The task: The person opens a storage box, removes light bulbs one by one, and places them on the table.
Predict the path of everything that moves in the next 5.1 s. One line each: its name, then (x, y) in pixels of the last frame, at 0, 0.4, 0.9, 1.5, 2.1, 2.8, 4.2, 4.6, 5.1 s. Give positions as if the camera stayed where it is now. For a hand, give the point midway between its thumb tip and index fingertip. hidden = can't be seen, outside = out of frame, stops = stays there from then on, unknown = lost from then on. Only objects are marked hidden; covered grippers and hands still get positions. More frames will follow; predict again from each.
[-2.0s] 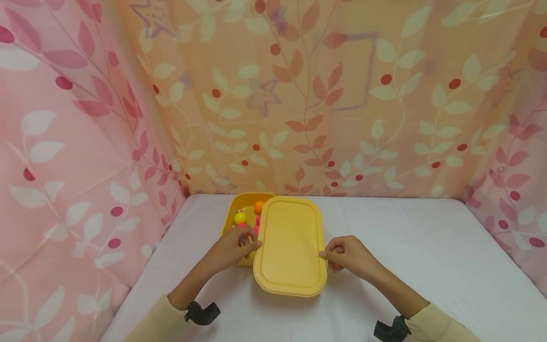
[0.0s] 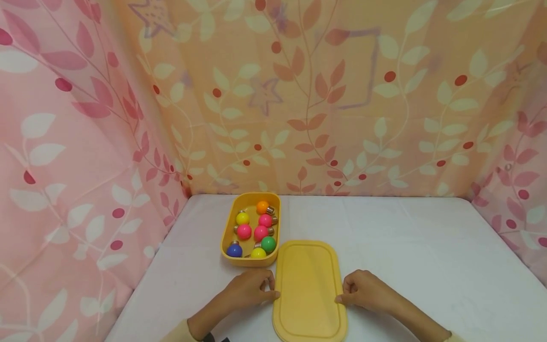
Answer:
left hand: (275, 297) (275, 297) (264, 263) (236, 220) (224, 210) (228, 213) stops
right hand: (342, 302) (347, 300) (339, 273) (310, 245) (298, 243) (288, 240) (263, 238) (264, 246) (265, 248)

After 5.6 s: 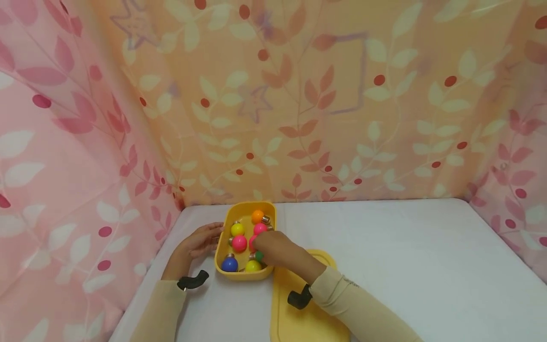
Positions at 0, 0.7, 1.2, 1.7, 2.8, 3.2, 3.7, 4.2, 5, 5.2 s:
green light bulb: (260, 256) (261, 249) (267, 240) (278, 225) (297, 216) stops
right hand: (258, 260) (256, 256) (262, 243) (274, 227) (297, 214) (298, 216) (298, 218) (298, 217) (304, 207) (301, 205)

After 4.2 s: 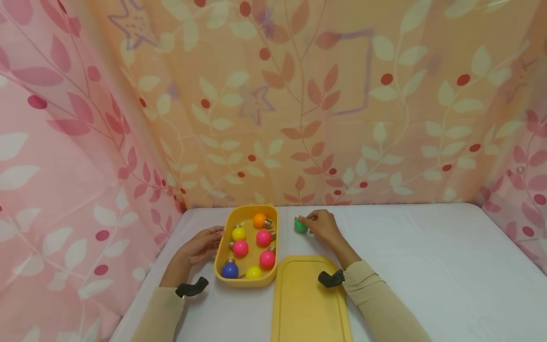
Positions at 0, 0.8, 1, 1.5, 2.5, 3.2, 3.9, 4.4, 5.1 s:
yellow light bulb: (254, 274) (254, 274) (254, 274) (254, 274) (254, 274) (251, 272) (250, 271) (250, 267) (256, 262)
right hand: (301, 221) (307, 211) (304, 209) (287, 214) (248, 261) (247, 276) (245, 276) (244, 271) (250, 265)

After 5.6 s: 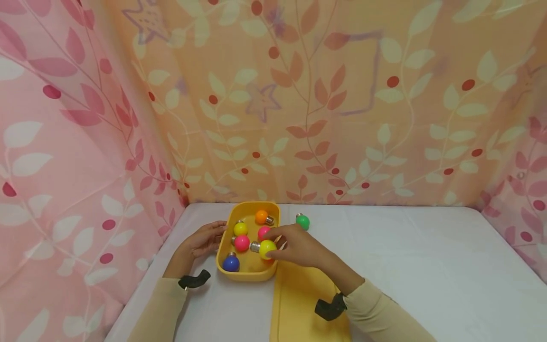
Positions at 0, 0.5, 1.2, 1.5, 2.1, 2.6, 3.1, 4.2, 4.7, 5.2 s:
yellow light bulb: (267, 249) (280, 235) (294, 223) (299, 220) (309, 217) (316, 214) (319, 220) (319, 226) stops
right hand: (262, 250) (277, 236) (293, 222) (299, 219) (310, 214) (317, 212) (321, 218) (320, 224) (321, 224) (328, 216)

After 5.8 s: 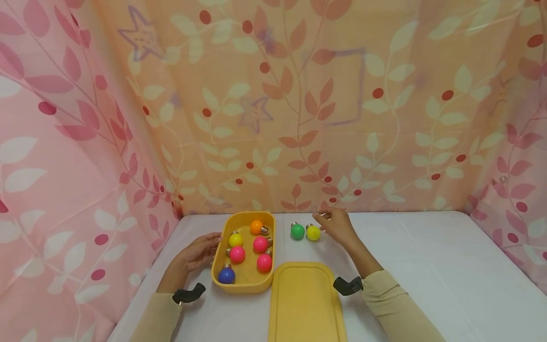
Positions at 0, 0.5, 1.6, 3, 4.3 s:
blue light bulb: (227, 276) (227, 276) (227, 276) (225, 274) (239, 257)
right hand: (315, 215) (294, 224) (236, 261) (220, 278) (234, 259)

